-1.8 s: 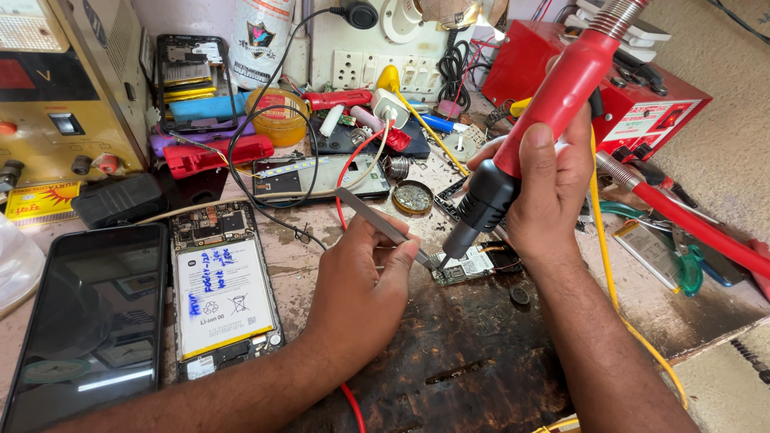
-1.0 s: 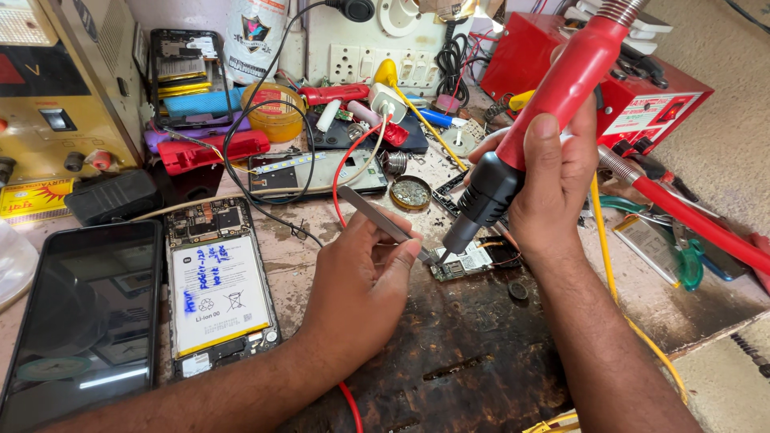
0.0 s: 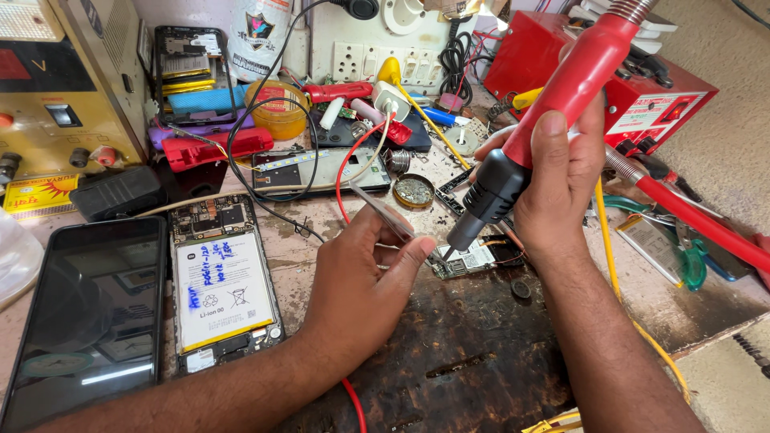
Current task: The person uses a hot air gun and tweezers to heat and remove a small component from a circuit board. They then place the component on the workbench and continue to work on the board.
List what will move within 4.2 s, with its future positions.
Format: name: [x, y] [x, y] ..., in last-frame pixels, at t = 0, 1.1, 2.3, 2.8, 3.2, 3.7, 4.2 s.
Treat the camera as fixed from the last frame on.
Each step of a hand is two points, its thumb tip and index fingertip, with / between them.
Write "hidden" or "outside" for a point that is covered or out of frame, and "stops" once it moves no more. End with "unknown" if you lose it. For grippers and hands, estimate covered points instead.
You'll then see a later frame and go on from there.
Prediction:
red and black hot air gun: [544, 118] [540, 122] [546, 123] [555, 117] [568, 115] stops
metal tweezers: [393, 224] [404, 241] [400, 242] [380, 228] [377, 200] stops
left hand: [429, 242]/[413, 233] [439, 253]/[407, 262] [434, 251]/[395, 261] [418, 236]/[394, 236] [404, 222]/[399, 205] stops
right hand: [551, 116]/[566, 65] [543, 123]/[561, 70] [540, 126]/[569, 69] [550, 123]/[579, 69] [567, 117]/[592, 61] stops

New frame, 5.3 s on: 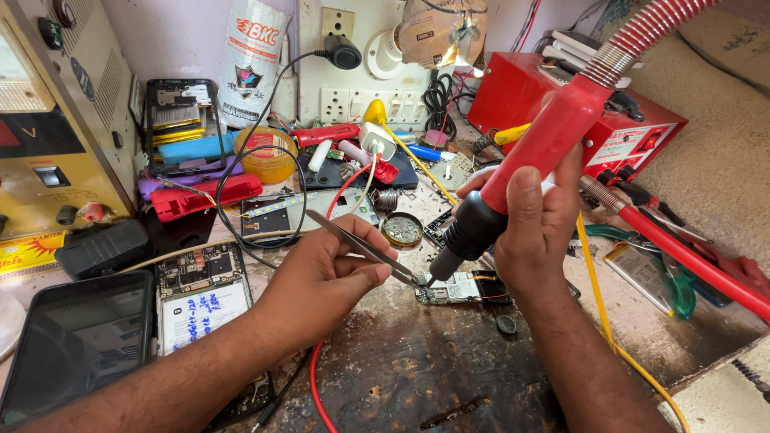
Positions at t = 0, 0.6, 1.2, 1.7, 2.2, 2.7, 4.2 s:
right hand: [525, 170]/[551, 113] [513, 176]/[533, 120] [513, 177]/[526, 127] [504, 179]/[520, 127] [504, 178]/[520, 131] [505, 177]/[520, 126] [505, 175]/[525, 121]

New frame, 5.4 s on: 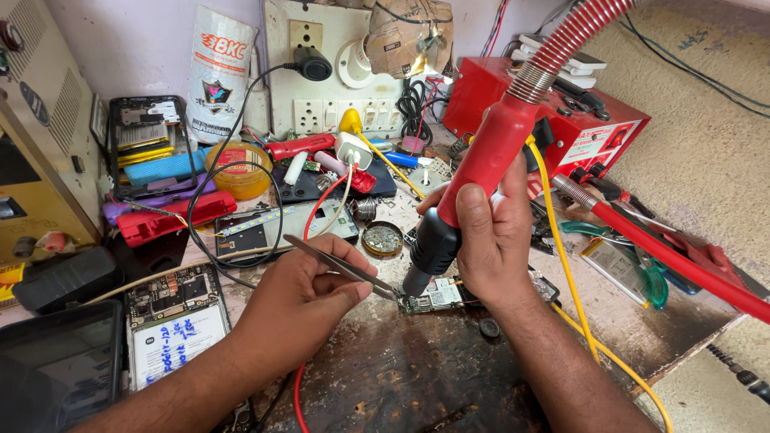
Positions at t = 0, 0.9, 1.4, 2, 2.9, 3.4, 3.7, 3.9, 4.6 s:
right hand: [466, 189]/[488, 130] [462, 191]/[475, 143] [462, 188]/[476, 141] [465, 190]/[488, 130] stops

